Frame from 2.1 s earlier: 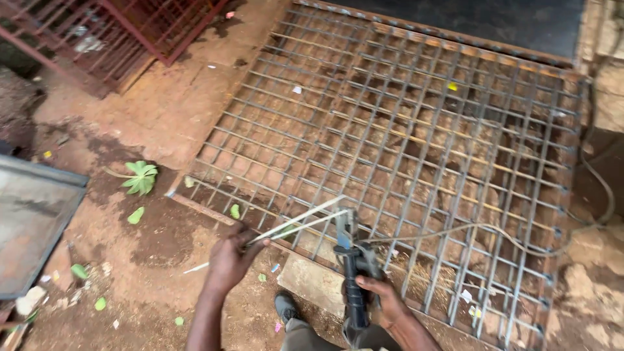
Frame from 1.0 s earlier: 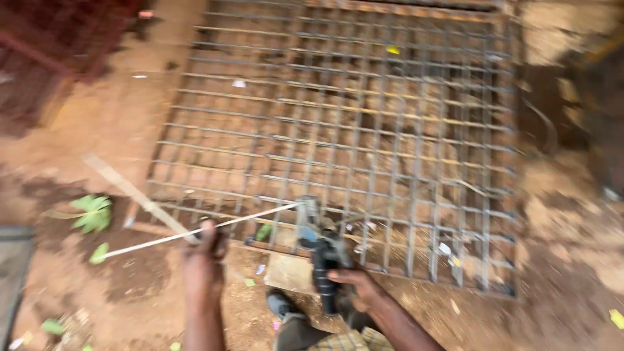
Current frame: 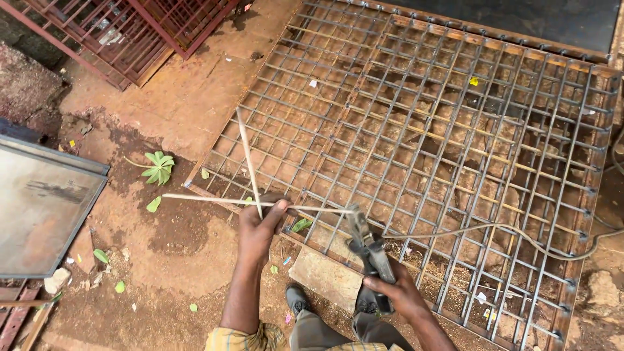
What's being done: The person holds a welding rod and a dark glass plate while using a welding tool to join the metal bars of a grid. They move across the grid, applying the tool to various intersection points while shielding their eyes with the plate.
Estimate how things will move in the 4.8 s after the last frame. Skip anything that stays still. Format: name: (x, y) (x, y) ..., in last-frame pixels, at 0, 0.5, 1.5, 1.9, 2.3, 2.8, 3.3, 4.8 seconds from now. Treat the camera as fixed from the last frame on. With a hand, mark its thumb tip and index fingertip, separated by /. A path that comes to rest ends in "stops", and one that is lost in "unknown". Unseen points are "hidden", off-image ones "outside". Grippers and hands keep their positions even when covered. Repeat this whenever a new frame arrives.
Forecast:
black welding electrode holder with cable: (371, 258) (408, 259) (393, 302) (383, 303) (378, 303) (368, 295) (361, 291) (369, 294)
thin welding rod: (258, 204) (385, 160) (355, 259) (347, 267) (343, 263) (335, 260) (320, 259) (334, 261)
thin welding rod: (253, 180) hidden hidden hidden (285, 246) (261, 253) (270, 248) (301, 265)
dark glass plate: hidden hidden hidden hidden (305, 260) (285, 249) (295, 256) (324, 270)
left hand: (283, 202)/(286, 203) (336, 314)/(333, 312) outside outside (300, 274)/(301, 272) (275, 260)/(275, 257) (281, 259)/(281, 258) (309, 274)/(309, 270)
right hand: (367, 279)/(372, 263) (423, 253)/(405, 256) (383, 305)/(392, 299) (371, 312)/(381, 292) (364, 307)/(371, 297) (355, 302)/(372, 285) (352, 316)/(367, 280) (355, 303)/(373, 284)

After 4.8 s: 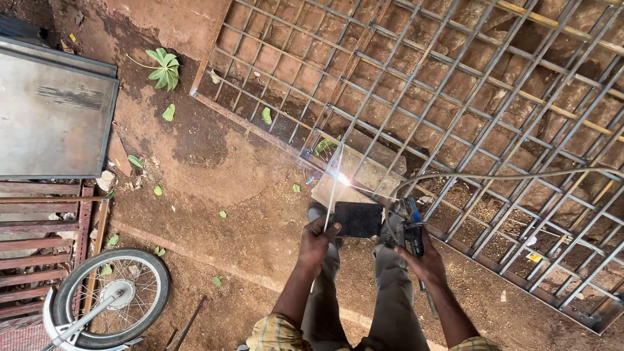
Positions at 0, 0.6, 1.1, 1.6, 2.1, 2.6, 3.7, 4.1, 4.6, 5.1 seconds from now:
black welding electrode holder with cable: (415, 237) (416, 237) (417, 240) (425, 246) (427, 254) (428, 261) (431, 260) (432, 260) (434, 257) (436, 252)
thin welding rod: (374, 193) (376, 193) (377, 194) (382, 196) (387, 195) (390, 200) stops
thin welding rod: (329, 213) (324, 211) (328, 206) (323, 203) (301, 193) (295, 198) (329, 201) (323, 200) (293, 205) (331, 204)
dark glass plate: (358, 219) (352, 216) (352, 214) (347, 207) (323, 188) (317, 190) (353, 206) (347, 203) (316, 200) (355, 209)
left hand: (339, 226)/(340, 218) (335, 223)/(337, 219) (336, 221)/(337, 214) (332, 212)/(332, 208) (316, 202)/(316, 196) (304, 200)/(303, 195) (336, 212)/(337, 207) (332, 210)/(333, 204) (304, 207)/(304, 202) (337, 214)/(336, 210)
right hand: (396, 249)/(423, 222) (398, 249)/(420, 225) (399, 250)/(422, 226) (406, 254)/(426, 230) (416, 258)/(429, 243) (419, 259)/(427, 251) (426, 257)/(425, 255) (428, 257)/(426, 254) (428, 254)/(430, 248) (429, 257)/(432, 241)

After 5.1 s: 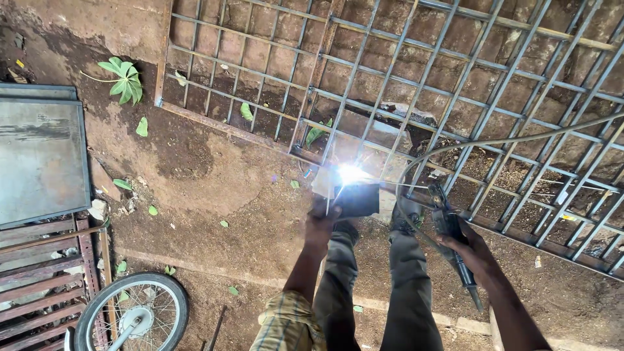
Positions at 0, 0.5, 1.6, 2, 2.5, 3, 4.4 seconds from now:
black welding electrode holder with cable: (450, 232) (438, 229) (409, 211) (410, 205) (411, 204) (411, 204) (421, 217)
thin welding rod: (392, 182) (378, 170) (352, 171) (353, 170) (357, 172) (355, 172) (367, 172)
thin welding rod: (329, 198) (287, 200) (270, 201) (289, 198) (298, 198) (298, 197) (276, 203)
dark glass plate: (356, 200) (311, 189) (293, 188) (316, 188) (326, 192) (325, 192) (297, 188)
left hand: (338, 209)/(336, 204) (302, 206)/(300, 199) (281, 203)/(279, 196) (298, 200)/(298, 195) (310, 203)/(311, 196) (310, 202)/(311, 196) (286, 203)/(283, 198)
right hand: (443, 239)/(445, 220) (429, 241)/(439, 216) (394, 228)/(410, 197) (395, 226)/(415, 189) (397, 225)/(417, 189) (398, 223)/(418, 188) (414, 220)/(424, 202)

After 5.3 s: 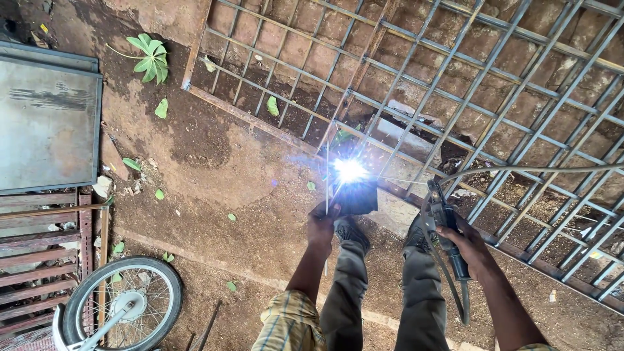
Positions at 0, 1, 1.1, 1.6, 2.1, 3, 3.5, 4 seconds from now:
black welding electrode holder with cable: (447, 227) (375, 229) (370, 233) (365, 232) stops
thin welding rod: (392, 178) (358, 165) (354, 171) (349, 170) (350, 171) (348, 172) stops
thin welding rod: (327, 200) (260, 163) (263, 169) (266, 168) (268, 169) (280, 172) (274, 172) (268, 171)
dark glass plate: (355, 198) (289, 154) (290, 159) (290, 158) (293, 161) (305, 164) (296, 160) (290, 161)
left hand: (339, 207)/(339, 202) (275, 171)/(273, 165) (276, 171)/(273, 164) (278, 172)/(276, 165) (280, 173)/(279, 166) (290, 174)/(288, 167) (286, 171)/(283, 166) (277, 171)/(275, 166)
right hand: (439, 232)/(443, 215) (372, 232)/(374, 227) (366, 231)/(371, 225) (358, 233)/(372, 222) (358, 234)/(375, 223) (359, 236)/(370, 226) stops

